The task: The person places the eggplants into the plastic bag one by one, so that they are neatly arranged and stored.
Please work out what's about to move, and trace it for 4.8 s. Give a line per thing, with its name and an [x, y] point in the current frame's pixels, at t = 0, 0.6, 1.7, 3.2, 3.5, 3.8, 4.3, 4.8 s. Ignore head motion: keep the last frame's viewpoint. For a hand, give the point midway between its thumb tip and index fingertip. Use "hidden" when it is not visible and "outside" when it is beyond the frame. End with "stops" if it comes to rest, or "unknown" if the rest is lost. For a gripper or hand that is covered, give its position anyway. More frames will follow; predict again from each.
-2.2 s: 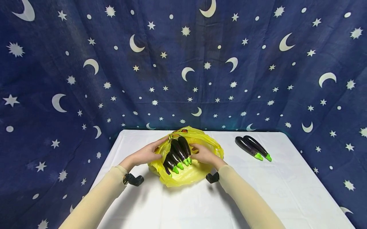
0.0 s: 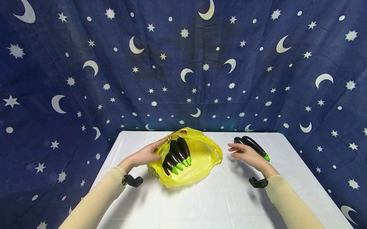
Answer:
dark purple eggplant with green stem: [256, 146] [256, 146] [256, 146] [254, 146] [255, 146] [255, 146] [263, 151] [265, 157]
right hand: [231, 151] [241, 148] [259, 144] [262, 148] [263, 149] [264, 150] [273, 154] [274, 157]

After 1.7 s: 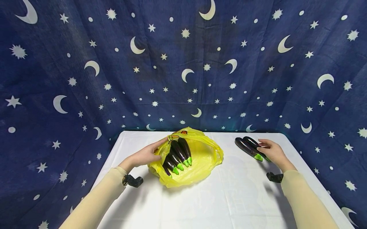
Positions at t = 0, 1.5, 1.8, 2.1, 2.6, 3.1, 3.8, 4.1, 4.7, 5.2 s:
dark purple eggplant with green stem: [255, 145] [255, 146] [256, 146] [256, 147] [264, 151] [266, 158] [265, 157] [265, 157] [265, 156] [265, 149]
right hand: [260, 145] [263, 148] [264, 149] [265, 150] [274, 154] [275, 158] [272, 158] [271, 158] [272, 157] [271, 151]

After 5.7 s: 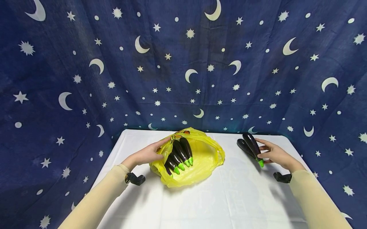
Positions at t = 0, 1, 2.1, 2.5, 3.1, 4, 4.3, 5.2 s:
dark purple eggplant with green stem: [253, 148] [229, 152] [203, 158] [198, 154] [195, 151] [193, 148] stops
right hand: [258, 148] [234, 152] [207, 158] [201, 155] [198, 150] [196, 147] stops

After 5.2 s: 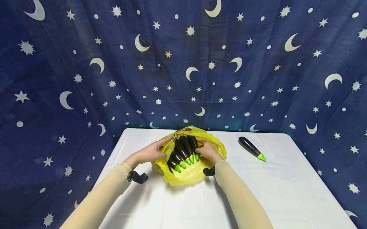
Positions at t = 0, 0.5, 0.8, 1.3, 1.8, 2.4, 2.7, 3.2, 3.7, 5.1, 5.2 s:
right hand: [197, 146] [197, 146] [198, 147] [200, 149] [208, 151] [229, 149] [242, 148] [257, 148] [259, 148] [254, 153] [253, 154]

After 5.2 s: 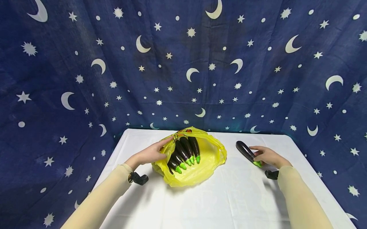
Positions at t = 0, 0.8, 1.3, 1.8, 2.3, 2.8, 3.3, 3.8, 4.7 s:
dark purple eggplant with green stem: [248, 153] [247, 155] [246, 155] [245, 155] [245, 155] [245, 155] [246, 155] [239, 148] [221, 151]
right hand: [254, 155] [252, 158] [252, 158] [252, 158] [252, 158] [252, 158] [251, 157] [245, 150] [227, 152]

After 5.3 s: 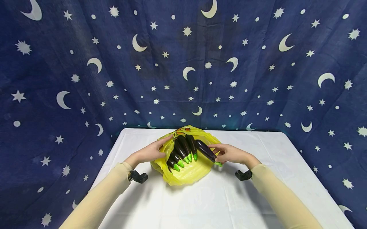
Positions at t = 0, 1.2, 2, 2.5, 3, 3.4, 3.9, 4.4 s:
dark purple eggplant with green stem: [208, 152] [197, 147] [199, 145] stops
right hand: [213, 154] [202, 149] stops

